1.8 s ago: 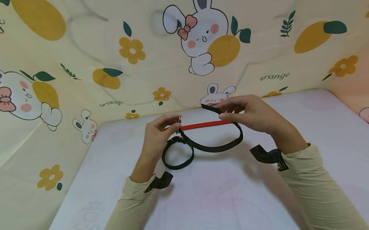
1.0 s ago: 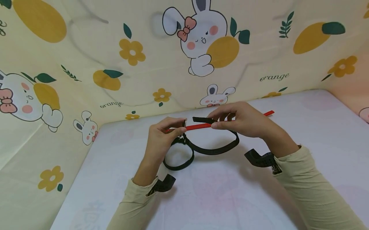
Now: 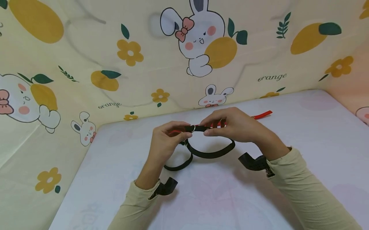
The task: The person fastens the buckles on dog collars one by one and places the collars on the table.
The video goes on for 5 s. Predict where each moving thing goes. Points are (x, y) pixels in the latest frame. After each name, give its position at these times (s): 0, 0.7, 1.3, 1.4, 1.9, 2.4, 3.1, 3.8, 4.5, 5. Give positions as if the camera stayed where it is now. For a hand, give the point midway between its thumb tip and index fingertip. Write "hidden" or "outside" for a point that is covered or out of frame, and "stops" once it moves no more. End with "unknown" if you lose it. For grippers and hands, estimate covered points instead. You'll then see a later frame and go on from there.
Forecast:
black dog collar: (210, 155) (215, 156) (211, 151) (211, 152) (212, 153) (211, 159) (210, 153) (206, 150) (201, 154) (202, 151)
right hand: (206, 132) (205, 133) (211, 126) (211, 126) (208, 130) (207, 132) (208, 124) (202, 123) (199, 124) (199, 126)

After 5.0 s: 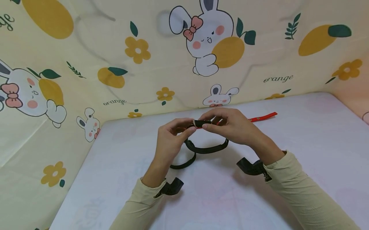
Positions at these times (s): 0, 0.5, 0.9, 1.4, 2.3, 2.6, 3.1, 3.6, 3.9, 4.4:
right hand: (205, 125) (203, 128) (204, 128) (206, 127) (206, 129) (205, 130) (206, 130) (209, 128) (210, 125) (213, 120)

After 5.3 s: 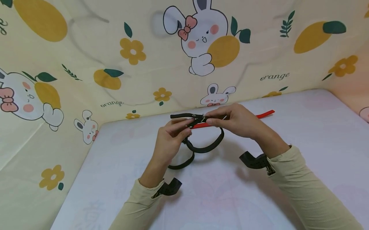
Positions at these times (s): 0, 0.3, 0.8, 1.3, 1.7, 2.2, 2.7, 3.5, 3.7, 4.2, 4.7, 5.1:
black dog collar: (205, 149) (205, 148) (203, 146) (202, 146) (203, 144) (200, 141) (197, 141) (197, 149) (200, 152) stops
left hand: (195, 125) (194, 124) (193, 122) (194, 122) (193, 121) (190, 121) (189, 119) (194, 126) (197, 128) stops
right hand: (210, 120) (211, 122) (209, 115) (208, 118) (210, 117) (213, 117) (212, 123) (204, 123) (198, 122) (201, 122) (203, 125) (203, 126)

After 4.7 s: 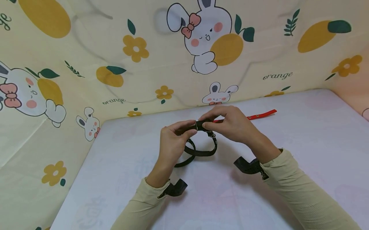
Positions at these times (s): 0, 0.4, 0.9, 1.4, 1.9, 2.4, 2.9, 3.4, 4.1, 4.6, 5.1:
black dog collar: (201, 153) (200, 151) (199, 150) (200, 148) (202, 146) (209, 151) (201, 145) (203, 143) (211, 142) (215, 147) (216, 158)
left hand: (200, 126) (200, 126) (199, 125) (198, 123) (195, 122) (197, 123) (185, 115) (190, 122) (200, 123) (206, 130) (209, 143)
right hand: (205, 123) (205, 125) (202, 126) (205, 128) (207, 125) (210, 116) (215, 123) (218, 119) (225, 121) (228, 131) (229, 143)

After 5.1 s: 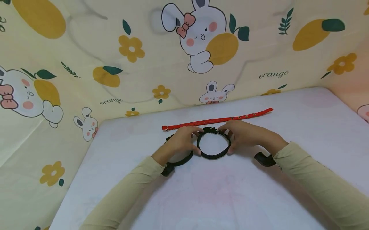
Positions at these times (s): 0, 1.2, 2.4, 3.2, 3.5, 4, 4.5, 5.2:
red dog collar: (218, 120) (218, 120) (217, 120) (217, 120) (217, 121) (213, 121) (212, 119) (210, 124)
left hand: (206, 142) (167, 124) (170, 129) (169, 127) (169, 127) (169, 122) (168, 111) (169, 106)
right hand: (226, 141) (254, 109) (271, 109) (266, 107) (264, 109) (254, 105) (252, 93) (243, 91)

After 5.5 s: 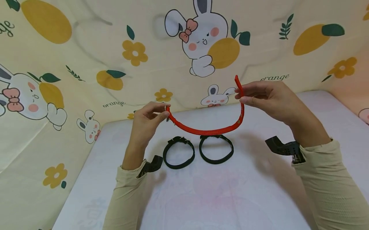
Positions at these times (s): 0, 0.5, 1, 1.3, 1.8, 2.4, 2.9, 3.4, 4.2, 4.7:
red dog collar: (212, 132) (214, 136) (215, 143) (214, 145) (213, 144) (213, 148) (214, 150) (213, 146) stops
left hand: (173, 109) (180, 111) (188, 115) (190, 116) (194, 118) (195, 119) (197, 121) (199, 122) (195, 118) (200, 122)
right hand: (241, 96) (236, 101) (223, 111) (216, 118) (211, 124) (209, 125) (208, 127) (208, 128) (217, 122) (213, 125)

